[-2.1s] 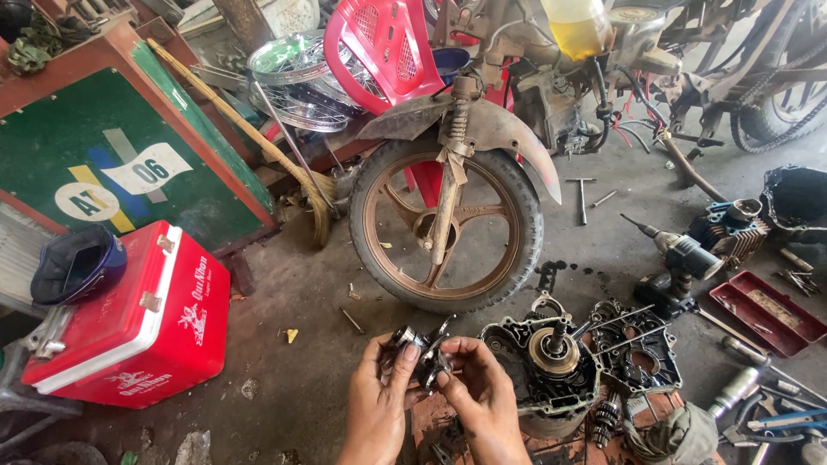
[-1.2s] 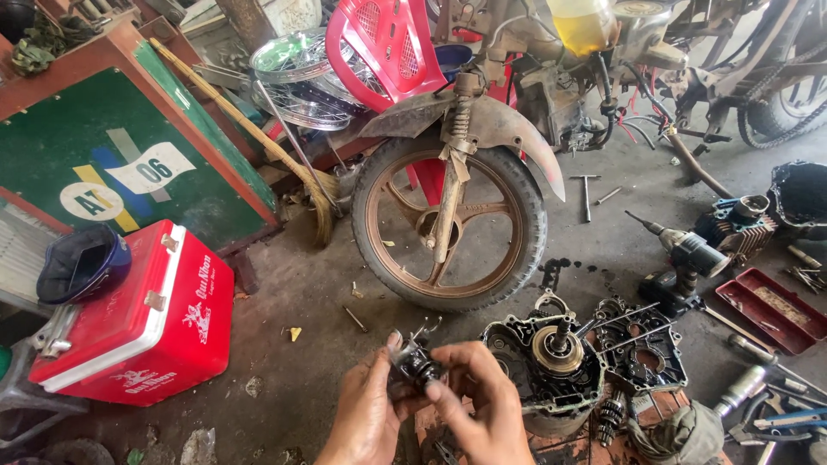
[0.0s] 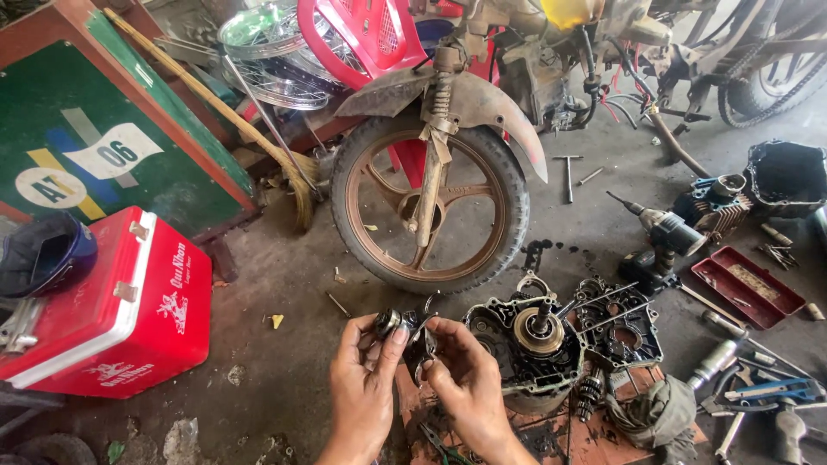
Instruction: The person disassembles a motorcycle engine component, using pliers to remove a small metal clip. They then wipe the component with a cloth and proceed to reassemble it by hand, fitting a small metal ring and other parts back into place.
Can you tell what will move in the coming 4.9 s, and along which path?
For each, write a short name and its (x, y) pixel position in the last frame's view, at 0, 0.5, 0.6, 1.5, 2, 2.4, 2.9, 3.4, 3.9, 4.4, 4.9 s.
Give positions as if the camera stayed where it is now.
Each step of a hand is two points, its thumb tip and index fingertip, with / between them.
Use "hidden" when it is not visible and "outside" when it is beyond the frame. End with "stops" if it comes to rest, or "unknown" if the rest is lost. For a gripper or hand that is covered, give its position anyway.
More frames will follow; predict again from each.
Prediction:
metal gear shift drum with forks: (407, 332) (415, 336) (414, 338) (384, 325) (371, 328) (361, 329) (366, 332) (378, 329) stops
green-handled pliers: (445, 451) (445, 451) (445, 451) (445, 451) (450, 454) (444, 416) (442, 367) stops
left hand: (397, 333)/(392, 322) (400, 332)/(399, 326) (398, 332)/(399, 326) (366, 319)/(365, 323) (344, 318)/(348, 321) (333, 320)/(339, 324) (338, 324)/(343, 326) (351, 321)/(359, 324) (355, 321)/(361, 324) stops
right hand: (429, 362)/(429, 327) (442, 352)/(435, 334) (438, 355)/(435, 335) (466, 427)/(469, 427) outside (444, 426)/(445, 432) (428, 399)/(433, 397) outside outside outside/(502, 464) (521, 455)/(544, 444)

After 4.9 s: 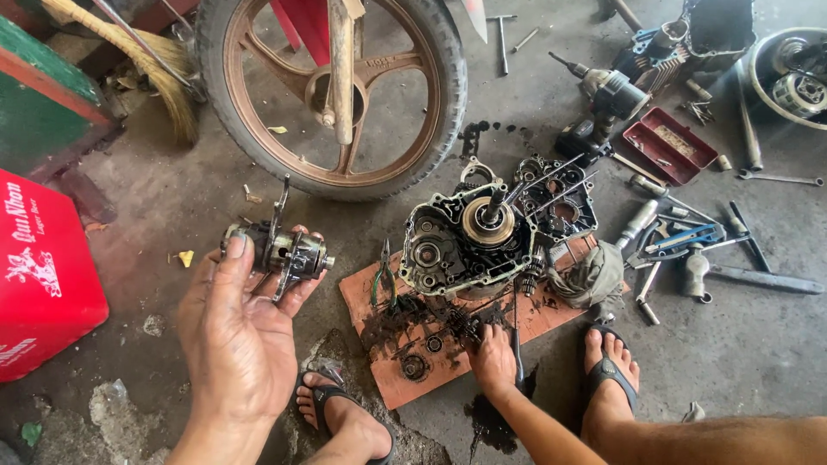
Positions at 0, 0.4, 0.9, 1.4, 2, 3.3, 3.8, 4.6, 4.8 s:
metal gear shift drum with forks: (279, 251) (294, 249) (311, 250) (310, 254) (295, 255) (276, 254) (277, 280) stops
transmission shaft with dark gears: (465, 327) (465, 324) (487, 328) (471, 325) (460, 318) stops
left hand: (232, 241)/(253, 244) (253, 239)/(270, 245) (270, 243)/(285, 246) (268, 243)/(284, 248) (248, 244)/(268, 249) (237, 251)/(266, 248) (227, 269)/(257, 257) stops
right hand: (466, 340)/(485, 327) (470, 342)/(479, 341) (479, 348)/(478, 345) (480, 337)/(484, 333) (469, 321)/(474, 317) (398, 324)/(410, 318) (392, 325)/(400, 314) (410, 299)/(411, 290) (409, 300)/(411, 288)

